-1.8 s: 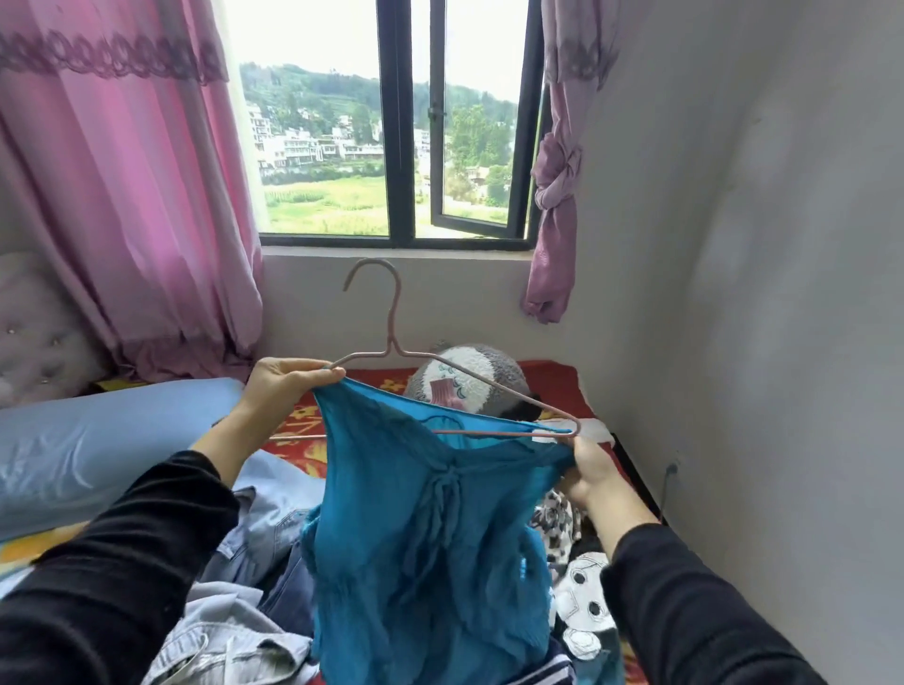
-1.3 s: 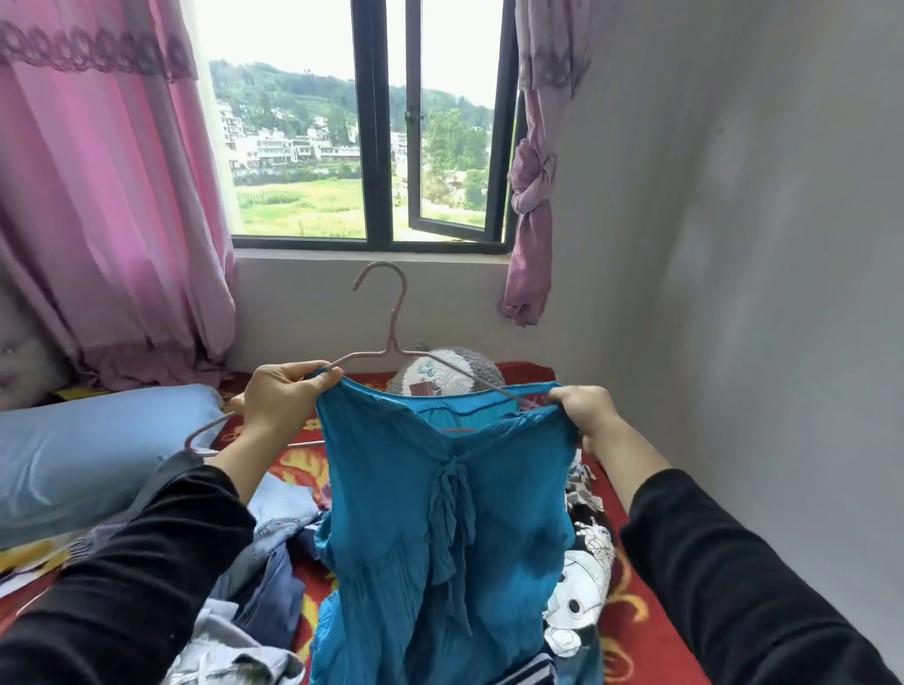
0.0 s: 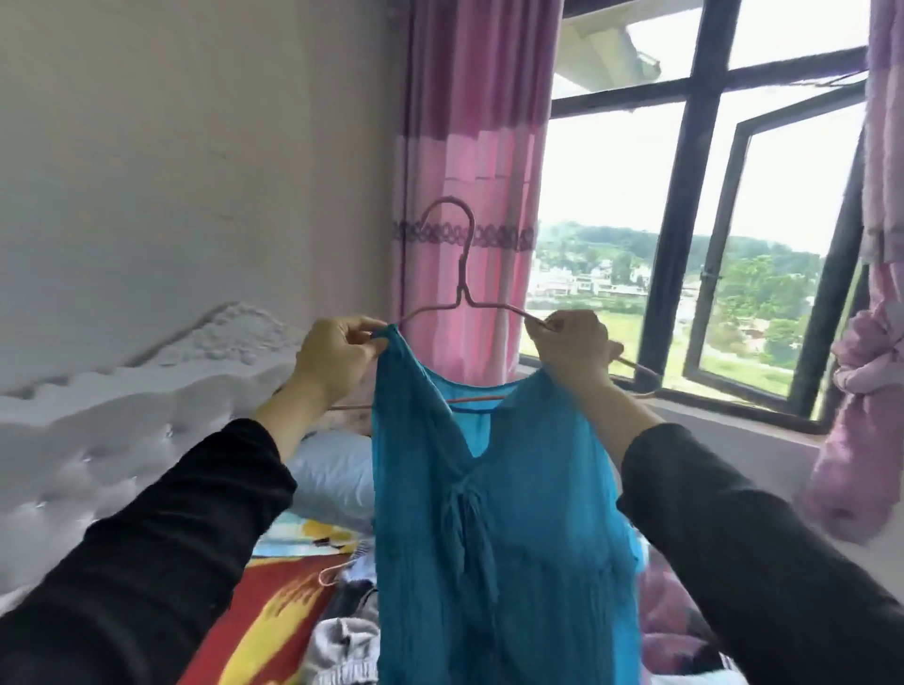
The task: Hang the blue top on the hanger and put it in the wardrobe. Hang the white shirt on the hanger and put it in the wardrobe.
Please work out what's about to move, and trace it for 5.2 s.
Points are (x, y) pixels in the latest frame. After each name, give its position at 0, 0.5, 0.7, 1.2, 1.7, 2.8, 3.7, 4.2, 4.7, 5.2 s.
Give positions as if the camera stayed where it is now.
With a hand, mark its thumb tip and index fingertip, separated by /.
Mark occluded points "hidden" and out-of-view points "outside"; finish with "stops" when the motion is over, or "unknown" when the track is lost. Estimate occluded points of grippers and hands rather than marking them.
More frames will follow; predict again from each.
blue sleeveless top: (501, 537) (138, 576) outside outside outside hidden hidden hidden hidden hidden
pink wire hanger: (463, 336) outside outside hidden hidden hidden hidden hidden hidden hidden
left hand: (386, 344)/(396, 332) outside outside unknown
right hand: (536, 321)/(547, 348) (62, 275)/(86, 309) outside outside unknown

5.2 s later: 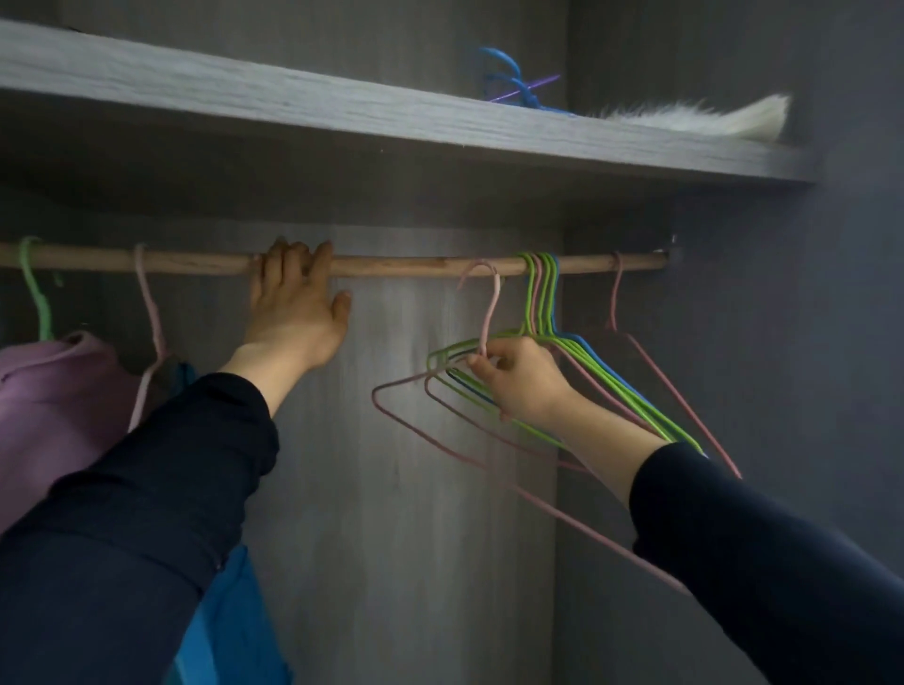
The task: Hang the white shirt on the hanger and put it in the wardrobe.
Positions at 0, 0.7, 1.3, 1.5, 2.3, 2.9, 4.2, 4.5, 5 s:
pink wire hanger: (487, 403) outside hidden hidden hidden hidden hidden hidden hidden
left hand: (341, 285)/(318, 236) (900, 667)/(874, 585) unknown
right hand: (470, 352)/(471, 373) outside unknown

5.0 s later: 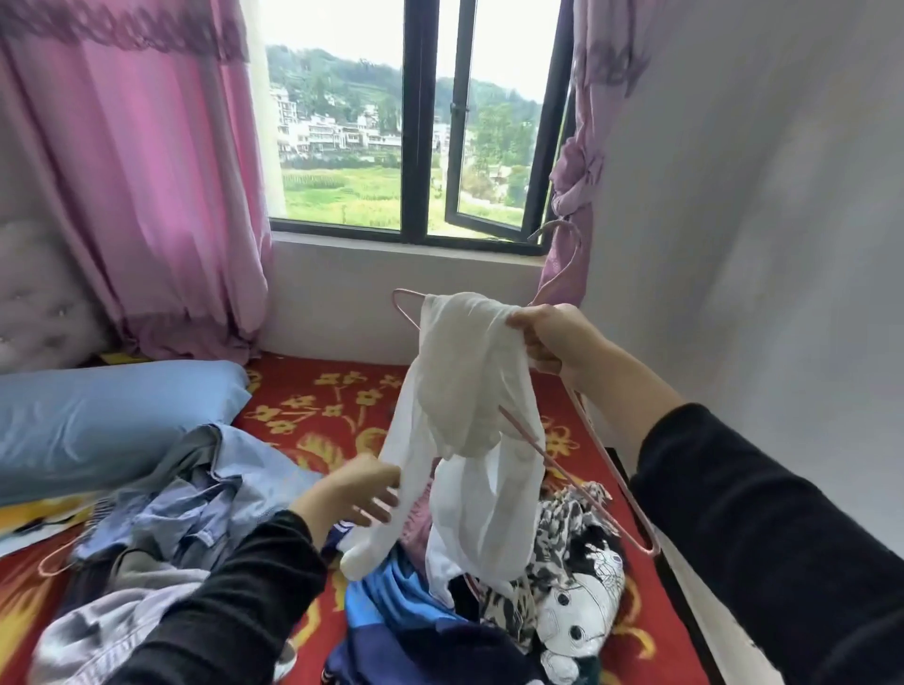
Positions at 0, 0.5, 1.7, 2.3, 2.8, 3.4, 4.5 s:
pink wire hanger: (530, 353) (569, 367) (506, 424) (517, 347) (572, 355) (653, 343) (567, 309)
white shirt: (466, 424) (496, 431) (429, 507) (485, 519) (548, 543) (573, 541) (519, 527)
left hand: (397, 482)/(396, 495) (422, 374)/(437, 386) (362, 362)/(378, 378) (425, 471)/(428, 483) (541, 540)/(537, 542) (574, 513)/(562, 525) (518, 510)/(517, 512)
right hand: (506, 322)/(526, 326) (553, 333)/(565, 341) (471, 402)/(480, 415) (550, 359)/(543, 357) (609, 353)/(600, 348) (697, 368)/(709, 370) (607, 331)/(636, 307)

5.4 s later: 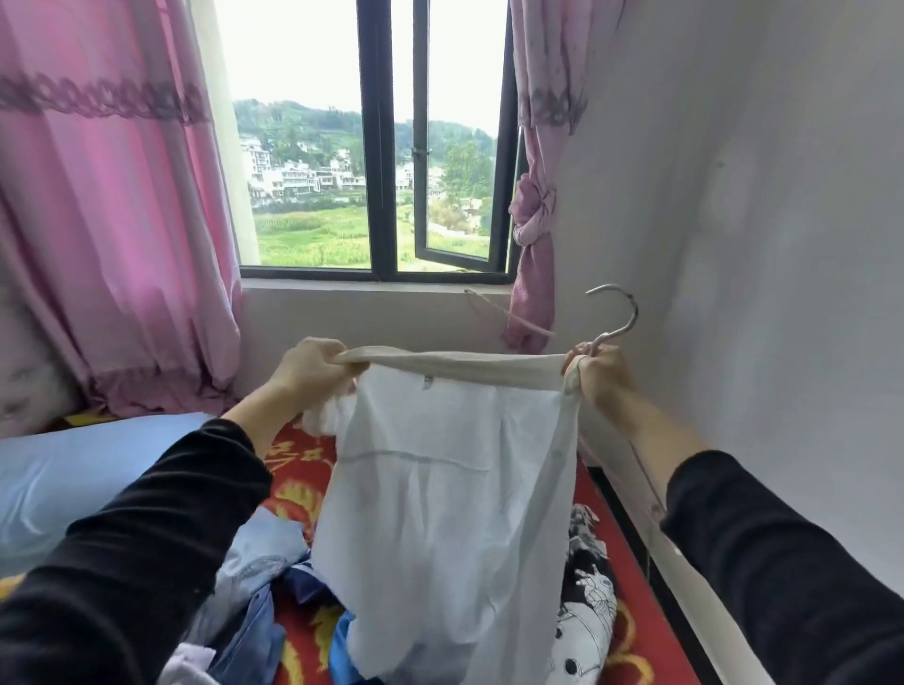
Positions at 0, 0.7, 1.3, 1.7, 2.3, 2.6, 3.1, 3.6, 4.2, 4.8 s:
pink wire hanger: (568, 356) (545, 444) (508, 401) (448, 461) (528, 429) (471, 451) (450, 502) (391, 458) (384, 438) (328, 375)
white shirt: (452, 508) (402, 558) (373, 464) (376, 541) (322, 538) (308, 542) (293, 571) (330, 555) (347, 531) (336, 524)
left hand: (369, 362)/(351, 381) (351, 354)/(359, 369) (323, 280)/(342, 293) (427, 435)/(422, 441) (297, 401)/(309, 396) (276, 414)/(295, 412) (270, 426)/(286, 415) (365, 424)/(362, 427) (336, 385)/(345, 378) (257, 341)/(258, 348)
right hand: (583, 380)/(563, 381) (550, 410)/(550, 432) (512, 361)/(504, 366) (424, 394)/(424, 444) (505, 400)/(512, 423) (454, 396)/(446, 426) (446, 454)/(460, 491) (402, 422)/(403, 425) (435, 420)/(428, 436) (503, 394)/(505, 401)

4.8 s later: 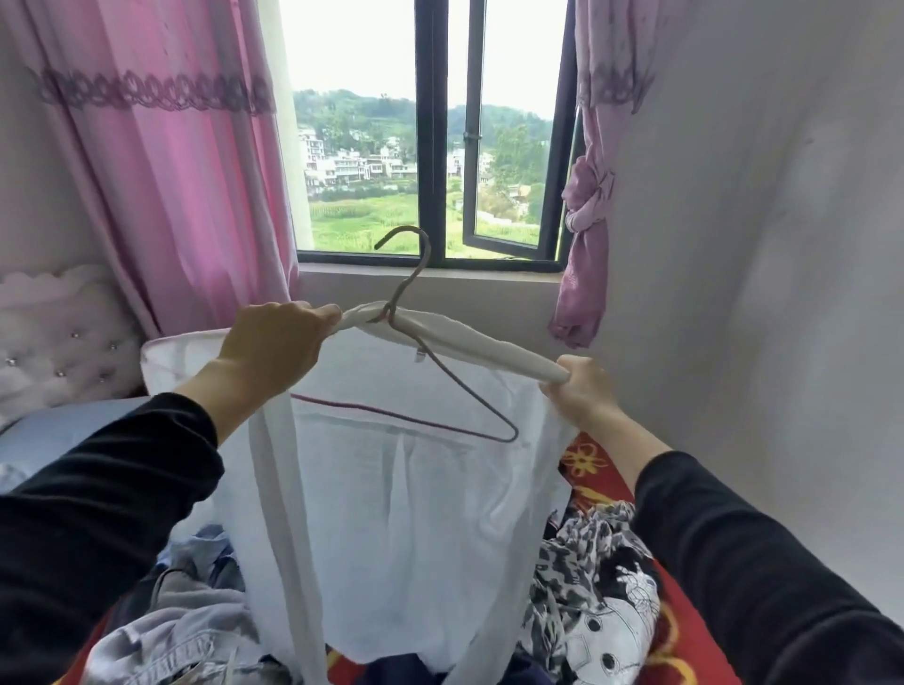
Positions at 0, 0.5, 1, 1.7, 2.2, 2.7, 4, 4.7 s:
pink wire hanger: (384, 353) (399, 373) (388, 367) (366, 360) (343, 328) (14, 330) hidden hidden
white shirt: (388, 494) (381, 502) (382, 502) (366, 503) (328, 498) (210, 591) hidden hidden
left hand: (321, 318)/(321, 325) (348, 348)/(338, 363) (329, 348)/(339, 357) (303, 355)/(311, 363) (295, 321)/(264, 364) outside unknown
right hand: (553, 380)/(556, 388) (545, 345)/(556, 353) (474, 366)/(477, 376) (407, 412)/(396, 407) (441, 344)/(447, 297) (189, 274)/(234, 309) unknown

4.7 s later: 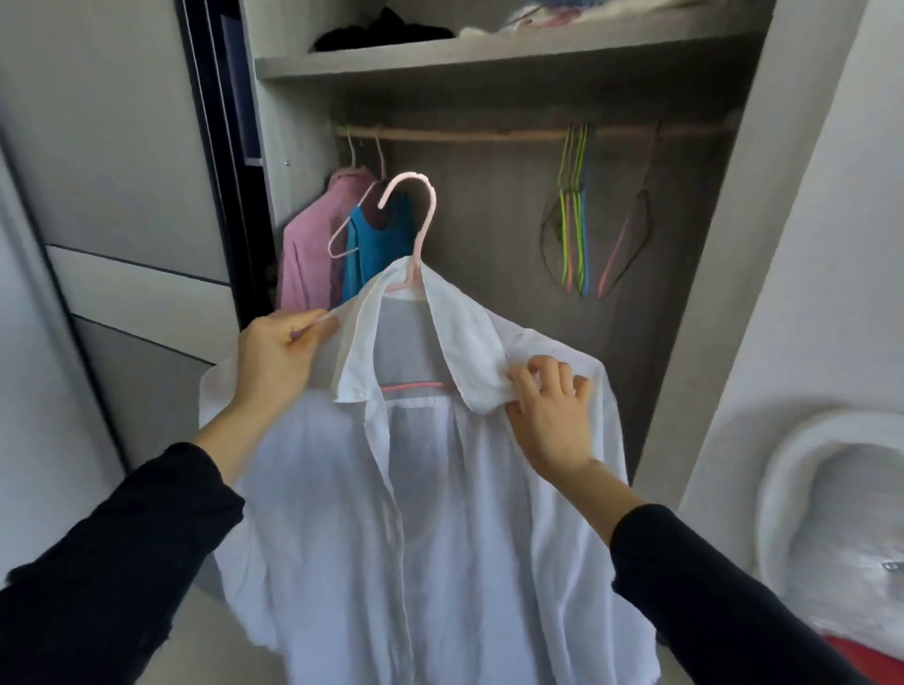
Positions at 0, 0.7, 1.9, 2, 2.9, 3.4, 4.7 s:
pink wire hanger: (410, 318) (360, 288) (449, 283) (452, 282) (469, 270) (441, 176) hidden
white shirt: (424, 501) (348, 424) (443, 391) (442, 394) (468, 386) (444, 261) (403, 276)
left hand: (331, 319)/(334, 312) (309, 298)/(305, 289) (402, 281)/(397, 297) (408, 276)/(410, 288) (412, 307)/(415, 288) (404, 176)/(408, 147) (443, 132)/(448, 117)
right hand: (518, 410)/(520, 385) (360, 367)/(355, 370) (475, 280)/(469, 281) (472, 281)/(467, 283) (492, 274)/(495, 278) (457, 156)/(453, 163) (487, 184)/(490, 188)

